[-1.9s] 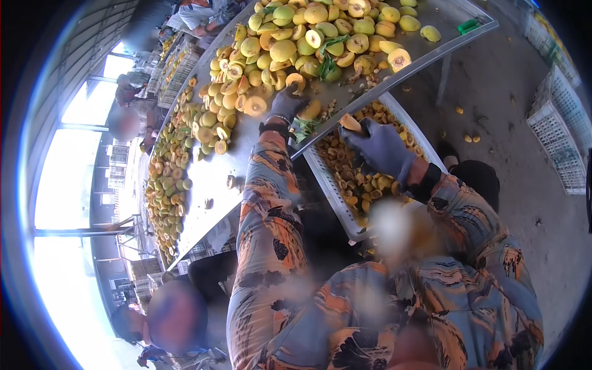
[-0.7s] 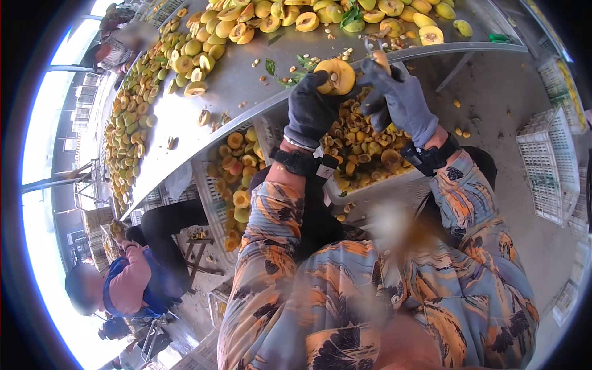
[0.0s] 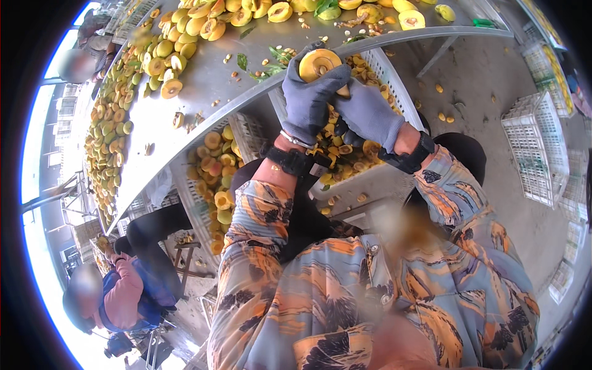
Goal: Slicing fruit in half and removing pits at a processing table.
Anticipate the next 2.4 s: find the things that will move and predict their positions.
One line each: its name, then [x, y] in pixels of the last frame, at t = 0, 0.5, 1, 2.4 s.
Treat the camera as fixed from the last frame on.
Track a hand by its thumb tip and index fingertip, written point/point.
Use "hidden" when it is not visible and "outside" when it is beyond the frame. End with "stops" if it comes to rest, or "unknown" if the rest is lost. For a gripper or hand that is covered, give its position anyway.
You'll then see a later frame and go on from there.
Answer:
yellow peach half: [320, 67] [316, 65] [324, 61] [345, 75]
left hand: [346, 75]/[324, 54] [338, 72]/[319, 48] [317, 57]/[311, 39] [323, 42]/[353, 60]
right hand: [330, 96]/[336, 101] [323, 100]/[327, 103] [324, 103]/[330, 117] [345, 117]/[336, 142]

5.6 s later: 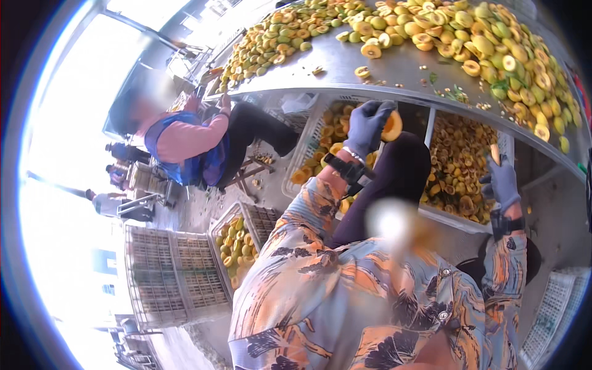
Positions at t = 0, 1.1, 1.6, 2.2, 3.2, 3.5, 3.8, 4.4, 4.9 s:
wooden-handled pitting knife: [495, 153] [502, 139] [491, 135] [484, 117] [470, 136] [469, 134] [477, 128] stops
yellow peach half: hidden hidden hidden [466, 111] [468, 119] [465, 125] [472, 119] [474, 119] [472, 124]
left hand: [393, 109]/[392, 109] [458, 83]/[453, 74] [477, 77]/[465, 60] [464, 82]/[475, 99] [481, 120]/[482, 118] [478, 117]/[481, 119] [472, 106]/[475, 104] [468, 90]/[484, 108] [475, 101]/[481, 116]
right hand: [491, 157]/[493, 162] [495, 138]/[495, 140] [487, 138]/[488, 143] [477, 121]/[472, 121] [462, 143]/[465, 143] [463, 140]/[462, 146] [471, 132]/[466, 145] [471, 131]/[463, 143] [468, 133]/[455, 150]

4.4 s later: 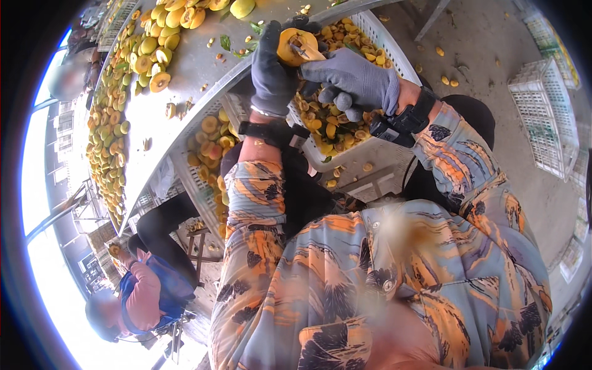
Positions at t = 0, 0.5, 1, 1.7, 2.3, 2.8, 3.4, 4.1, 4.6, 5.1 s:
wooden-handled pitting knife: [310, 55] [305, 66] [309, 68] [324, 74] [326, 62] [323, 58] [329, 47] [310, 37] [312, 58] [311, 71]
yellow peach half: [297, 46] [300, 54] [308, 54] [296, 65] [215, 218] hidden hidden hidden hidden hidden
yellow peach half: hidden hidden hidden hidden hidden hidden hidden [278, 53] [286, 43] [286, 47]
left hand: [261, 28]/[299, 22] [280, 29]/[303, 33] [289, 25]/[319, 31] [299, 67]/[282, 58] [201, 207]/[204, 205] [208, 23]/[205, 18] outside [243, 41]/[277, 32] [299, 44]/[294, 29] [311, 53]/[293, 32]
right hand: [300, 73]/[307, 89] [295, 86]/[302, 112] [311, 78]/[311, 103] [327, 83]/[337, 89] [317, 76]/[331, 77] [315, 72]/[327, 71] [323, 65]/[336, 64] [299, 52]/[295, 67] [303, 73]/[310, 76] [303, 84]/[312, 86]

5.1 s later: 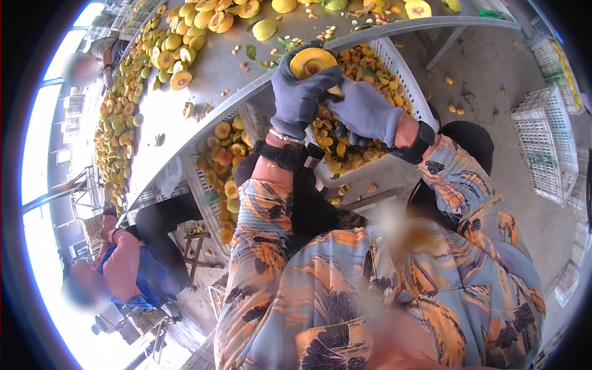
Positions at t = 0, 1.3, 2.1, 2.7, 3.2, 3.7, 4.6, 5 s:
wooden-handled pitting knife: [333, 90] [319, 89] [334, 99] [355, 83] [343, 70] [345, 61] [326, 72] [334, 89]
yellow peach half: hidden hidden hidden hidden hidden outside [309, 65] [313, 70]
left hand: [336, 73]/[320, 51] [303, 50]/[324, 50] [298, 42]/[305, 38] [212, 193]/[209, 188] [262, 11]/outside outside [291, 41]/[312, 40] [335, 73]/[329, 57]
right hand: [325, 101]/[332, 104] [314, 106]/[320, 132] [327, 110]/[340, 123] [353, 97]/[359, 102] [338, 83]/[352, 81] [338, 75]/[346, 79] [320, 87]/[332, 86] [329, 102]/[339, 91]

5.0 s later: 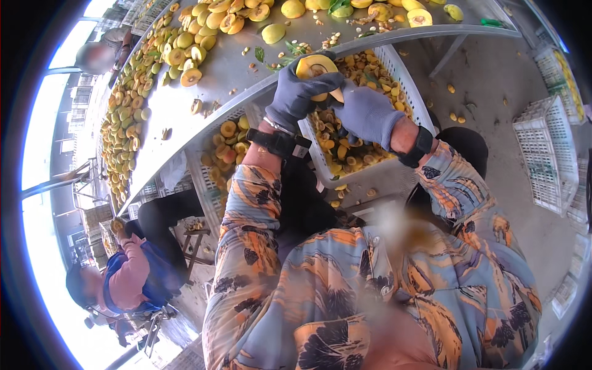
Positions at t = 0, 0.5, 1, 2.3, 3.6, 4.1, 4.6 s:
wooden-handled pitting knife: [336, 93] [326, 93] [329, 91] [343, 84] [342, 98] [350, 69] [327, 89]
yellow peach half: [316, 74] [312, 77] [321, 77] [345, 63] [342, 67] [299, 77] [213, 195]
left hand: [337, 78]/[332, 62] [325, 81]/[326, 65] [295, 53]/[328, 55] [329, 47]/[334, 42] [323, 43]/[331, 41] [290, 56]/[293, 59] [202, 169]/[200, 161]
right hand: [331, 106]/[341, 96] [329, 113]/[333, 117] [326, 116]/[331, 126] [330, 106]/[332, 120] [336, 117]/[340, 137] [342, 83]/[343, 90] [327, 101]/[333, 102]

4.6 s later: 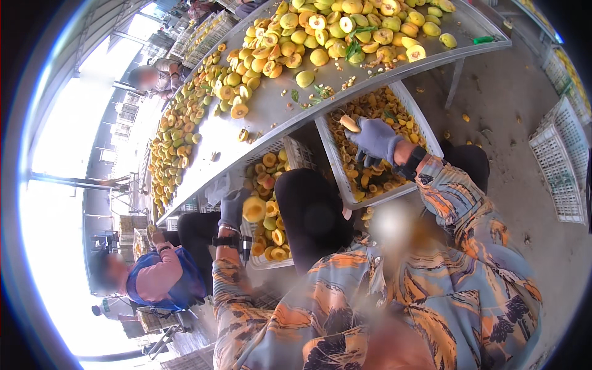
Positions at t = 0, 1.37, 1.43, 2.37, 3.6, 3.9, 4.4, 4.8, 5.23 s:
wooden-handled pitting knife: [349, 123] [353, 106] [352, 105] [361, 111] [352, 112] [365, 119] [361, 123] [354, 115] [352, 109]
yellow peach half: hidden [298, 82] [299, 92] outside hidden hidden hidden hidden hidden
left hand: [246, 186]/[245, 179] [288, 71]/[309, 76] [284, 79]/[311, 84] [277, 18]/[271, 9] [343, 102]/[338, 90] [363, 105]/[348, 89] [360, 106]/[342, 91] [333, 94]/[342, 88] [362, 103]/[346, 88]
right hand: [348, 132]/[355, 134] [349, 119]/[357, 118] [345, 118]/[352, 117] [352, 126]/[356, 128] [347, 123]/[353, 125] [353, 123]/[363, 126] [354, 128]/[358, 132] [346, 127]/[352, 131] [350, 126]/[353, 130]

